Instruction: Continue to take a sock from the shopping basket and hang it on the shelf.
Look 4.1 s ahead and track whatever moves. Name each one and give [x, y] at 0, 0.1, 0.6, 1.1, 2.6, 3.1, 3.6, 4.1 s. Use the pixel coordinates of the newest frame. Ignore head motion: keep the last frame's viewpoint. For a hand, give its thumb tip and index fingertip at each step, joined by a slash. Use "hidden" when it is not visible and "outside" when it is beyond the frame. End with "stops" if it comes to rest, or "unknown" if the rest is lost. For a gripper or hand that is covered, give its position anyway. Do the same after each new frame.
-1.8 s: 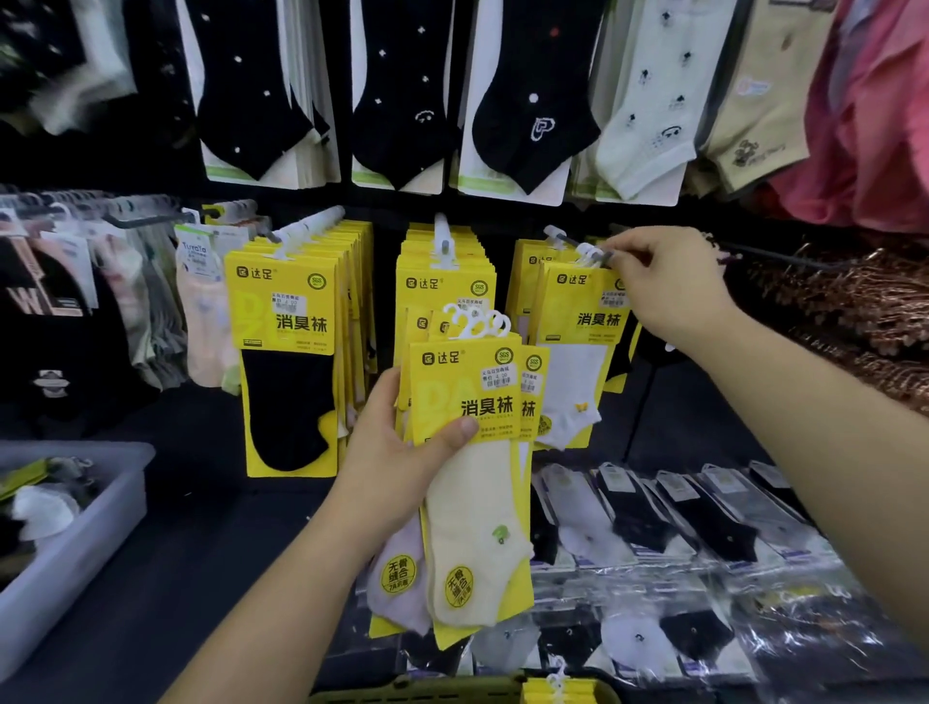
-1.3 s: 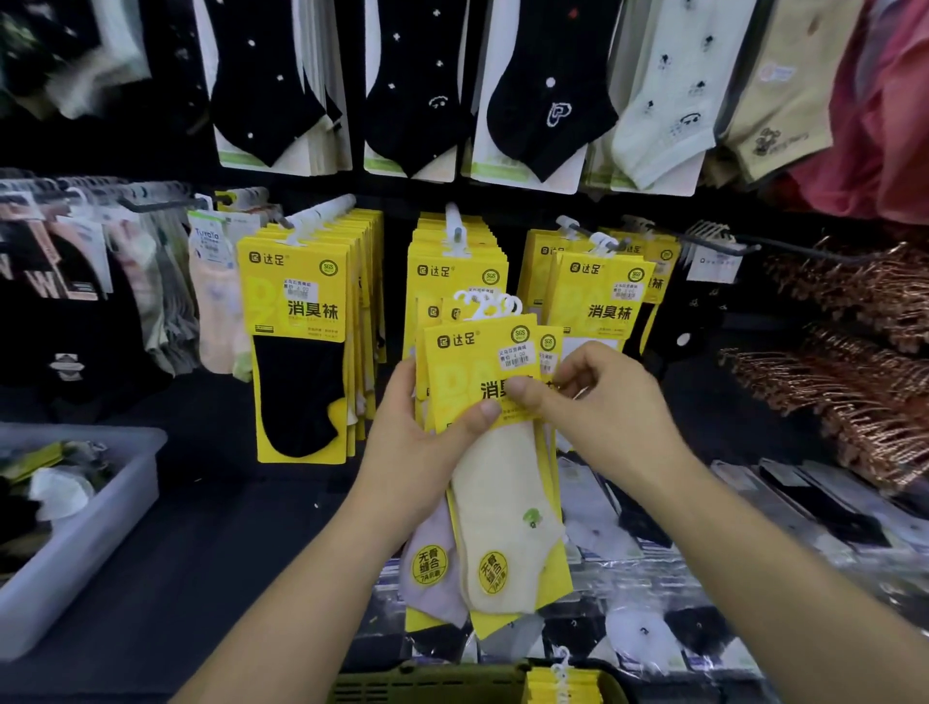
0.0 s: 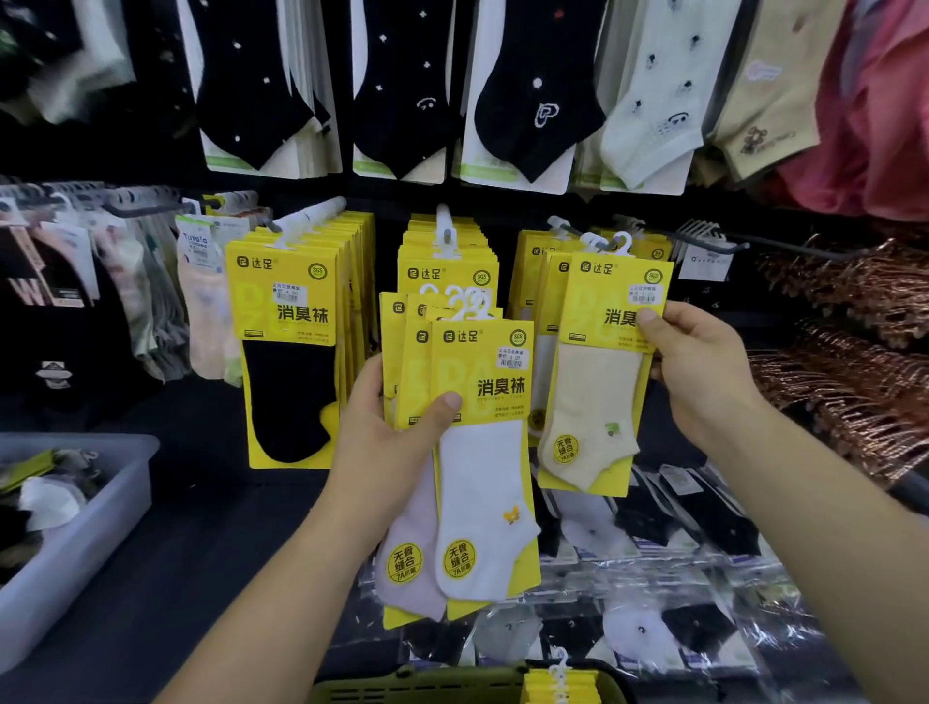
cream sock pack with green motif: [599, 373] [594, 369] [580, 346] [592, 329] hidden hidden hidden hidden
white butterfly sock pack: [485, 460] [485, 461] [493, 460] [535, 463] [587, 348] [587, 348] [587, 348] hidden
lilac sock pack: [417, 515] [415, 516] [426, 508] [454, 485] [471, 471] [492, 466] [592, 394] [578, 373]
lilac sock pack: hidden hidden hidden hidden hidden [440, 361] [463, 446] [467, 445]
left hand: [453, 397]/[428, 359] [456, 395]/[427, 358] [458, 395]/[431, 355] [468, 402]/[444, 366] [473, 400]/[444, 365] [459, 391]/[441, 355] [443, 384]/[435, 360] [450, 387]/[439, 361]
right hand: [644, 312]/[631, 306] [631, 312]/[620, 304] [607, 315]/[609, 337] [551, 368]/[547, 372] [507, 389]/[539, 420] [524, 393]/[525, 394] [635, 340]/[626, 338] [623, 323]/[618, 326]

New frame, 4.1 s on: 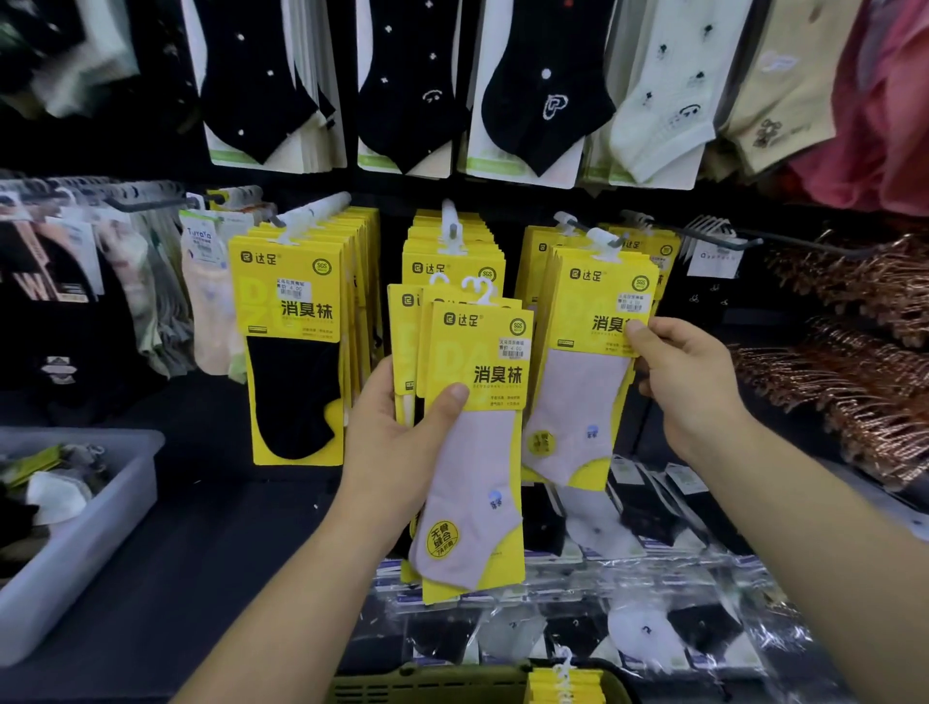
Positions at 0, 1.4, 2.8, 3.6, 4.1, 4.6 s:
lilac sock pack: [585, 370] [565, 315] hidden hidden hidden hidden
lilac sock pack: [473, 443] [588, 413] [604, 409] [604, 409] hidden hidden
black sock pack with yellow motif: [427, 348] [468, 436] [502, 468] [577, 360] [630, 405] [630, 405]
cream sock pack with green motif: [402, 344] [409, 351] [455, 394] [462, 449] [507, 454] [590, 370]
left hand: [456, 384]/[444, 357] [448, 382]/[451, 350] [502, 416]/[499, 384] [469, 388]/[481, 371] [522, 402]/[532, 384] [568, 353]/[564, 362]
right hand: [631, 320]/[626, 323] [641, 342]/[627, 341] [550, 324]/[550, 332] [632, 230]/[617, 234] [564, 306]/[565, 322] [648, 220]/[639, 241]

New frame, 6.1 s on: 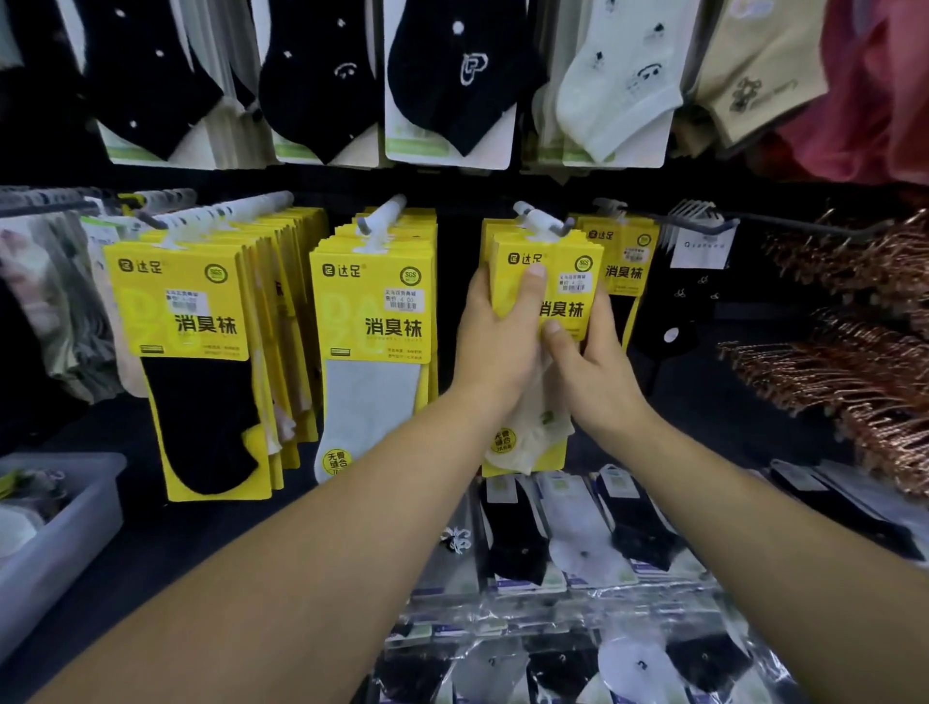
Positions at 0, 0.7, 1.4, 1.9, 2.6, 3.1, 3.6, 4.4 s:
cream sock pack with green motif: [537, 356] [529, 331] [513, 359] hidden hidden hidden hidden hidden
left hand: [532, 269]/[525, 259] [520, 268]/[474, 268] outside outside outside outside outside outside
right hand: [551, 323]/[571, 272] [534, 307]/[557, 260] outside outside outside outside outside outside

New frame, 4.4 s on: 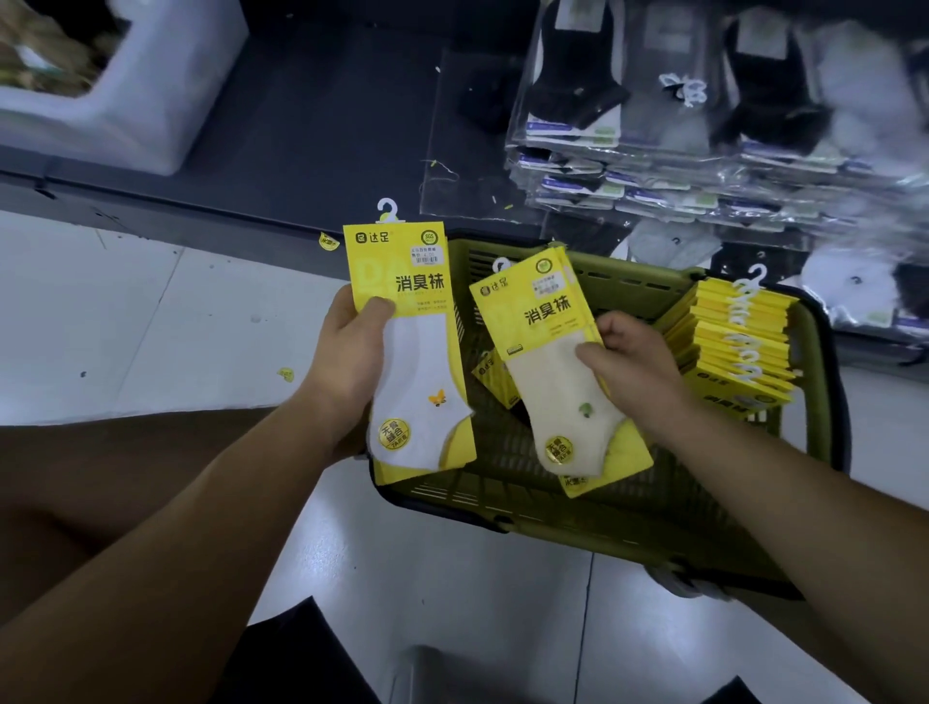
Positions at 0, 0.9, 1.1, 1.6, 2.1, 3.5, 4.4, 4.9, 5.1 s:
white butterfly sock pack: [411, 348] [463, 355] [461, 353] hidden hidden hidden hidden hidden hidden
cream sock pack with green motif: [556, 366] [412, 342] [411, 341] [414, 340] [441, 354] [549, 396] outside hidden hidden
plain black sock pack: [498, 377] [498, 377] [498, 377] [536, 415] [578, 343] [645, 400] hidden hidden hidden
lilac sock pack: [577, 379] [577, 379] [577, 379] [539, 379] [575, 468] [547, 498] hidden hidden hidden
gray sock pack with red motif: [698, 402] [698, 402] [698, 402] [698, 402] hidden [726, 421] outside hidden hidden
left hand: [388, 306]/[397, 293] [413, 307]/[406, 294] [412, 306]/[406, 294] [416, 308]/[408, 293] [447, 300]/[430, 286] [598, 340]/[585, 310] outside unknown
right hand: [575, 349]/[581, 346] [550, 389]/[565, 368] [550, 388]/[582, 360] [534, 398]/[543, 397] [583, 320]/[575, 310] [764, 414]/[792, 403] outside unknown

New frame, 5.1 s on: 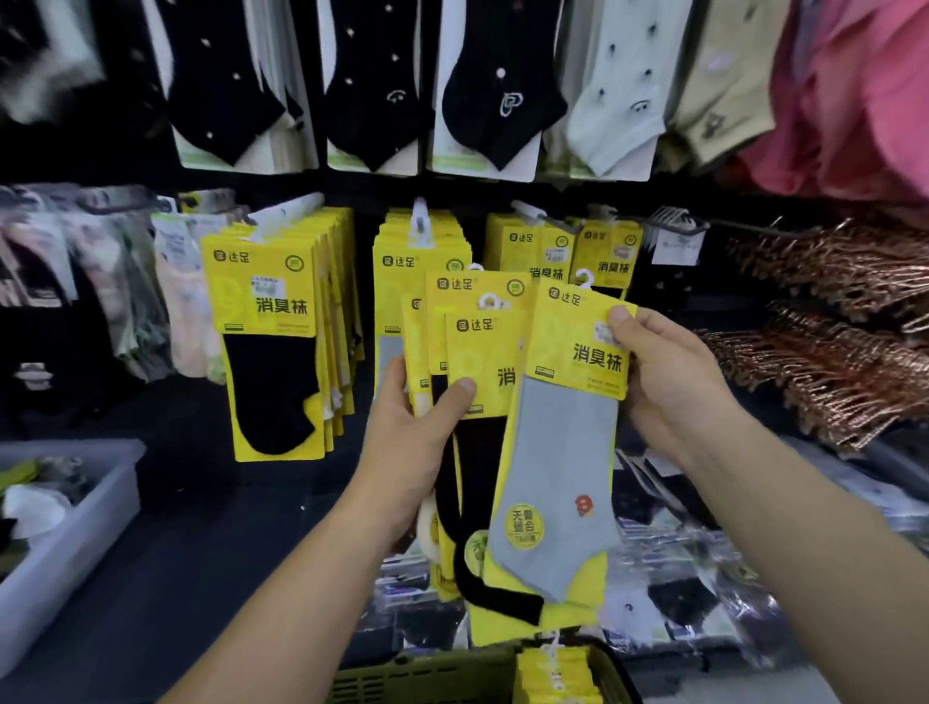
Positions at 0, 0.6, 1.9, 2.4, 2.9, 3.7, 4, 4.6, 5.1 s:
cream sock pack with green motif: [428, 515] [402, 505] [412, 511] [415, 516] [413, 517] [425, 520] [423, 521] [397, 502] [403, 506]
plain black sock pack: [443, 406] [414, 370] [466, 399] [470, 404] [466, 404] [505, 432] [504, 432] [547, 337] [540, 301]
lilac sock pack: hidden hidden [473, 541] [474, 542] [467, 542] [448, 448] [450, 448] [450, 427] [453, 427]
gray sock pack with red motif: [563, 443] [572, 347] [559, 252] hidden hidden hidden hidden hidden hidden
black sock pack with yellow motif: [486, 464] [476, 449] [568, 385] [558, 338] [551, 268] [551, 268] [551, 268] hidden hidden
left hand: [471, 379]/[450, 353] [440, 373]/[427, 342] [459, 373]/[445, 336] [461, 372]/[446, 338] [462, 373]/[445, 338] [475, 398]/[451, 364] [478, 401]/[454, 366] [451, 379]/[422, 343] [452, 382]/[428, 347]
right hand: [609, 312]/[593, 327] [585, 246]/[571, 255] [608, 295]/[592, 302] [591, 261]/[576, 270] [585, 269]/[589, 293] [545, 300]/[539, 310] [535, 304]/[536, 313] [589, 214]/[580, 231] [600, 246]/[598, 243]

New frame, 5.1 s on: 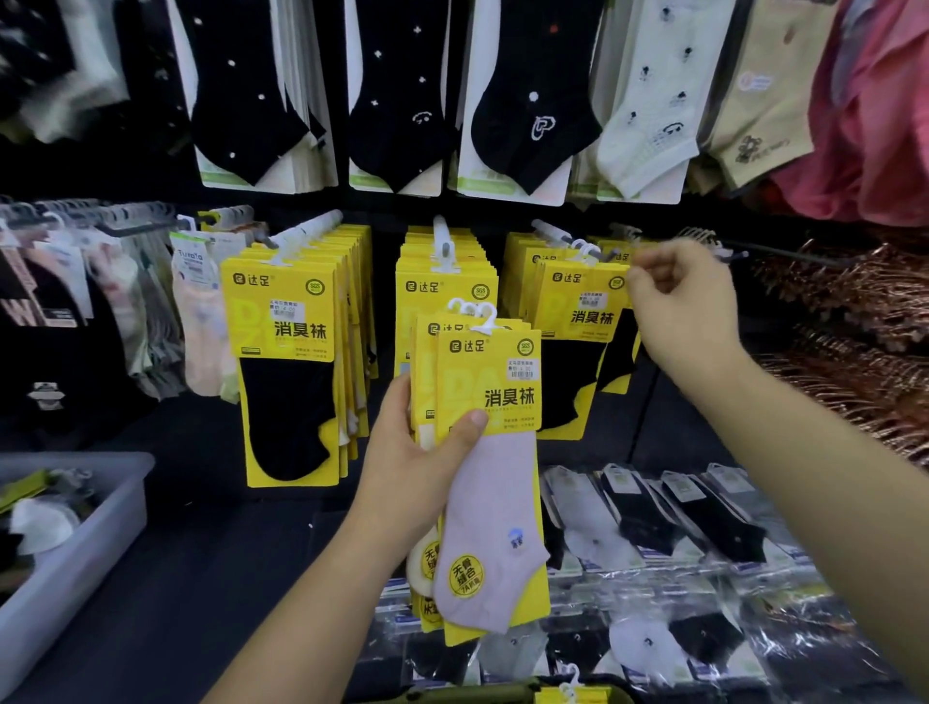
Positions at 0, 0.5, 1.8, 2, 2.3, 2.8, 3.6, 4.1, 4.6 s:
white butterfly sock pack: hidden hidden hidden [422, 388] [438, 390] [435, 381] [421, 381] [448, 411] [460, 407]
cream sock pack with green motif: [424, 544] [464, 482] [494, 484] [526, 491] [520, 494] [539, 437] [580, 357] stops
lilac sock pack: [491, 479] [539, 473] [585, 341] [585, 341] [585, 341] [585, 341] hidden hidden hidden
gray sock pack with red motif: hidden hidden [433, 388] [457, 490] [467, 411] [466, 476] [473, 471] [496, 488] [504, 487]
left hand: [478, 413]/[451, 375] [484, 412]/[465, 383] [495, 407]/[470, 385] [481, 415]/[462, 378] [486, 426]/[472, 398] [477, 412]/[468, 381] [469, 403]/[458, 371] [483, 419]/[470, 392] [492, 432]/[481, 401]
right hand: [631, 271]/[628, 268] [566, 374]/[556, 386] [509, 393]/[521, 408] [536, 399]/[534, 398] [561, 344]/[559, 353] [592, 299]/[590, 305] [611, 297]/[613, 296] [542, 390]/[545, 404] [555, 352]/[555, 363]

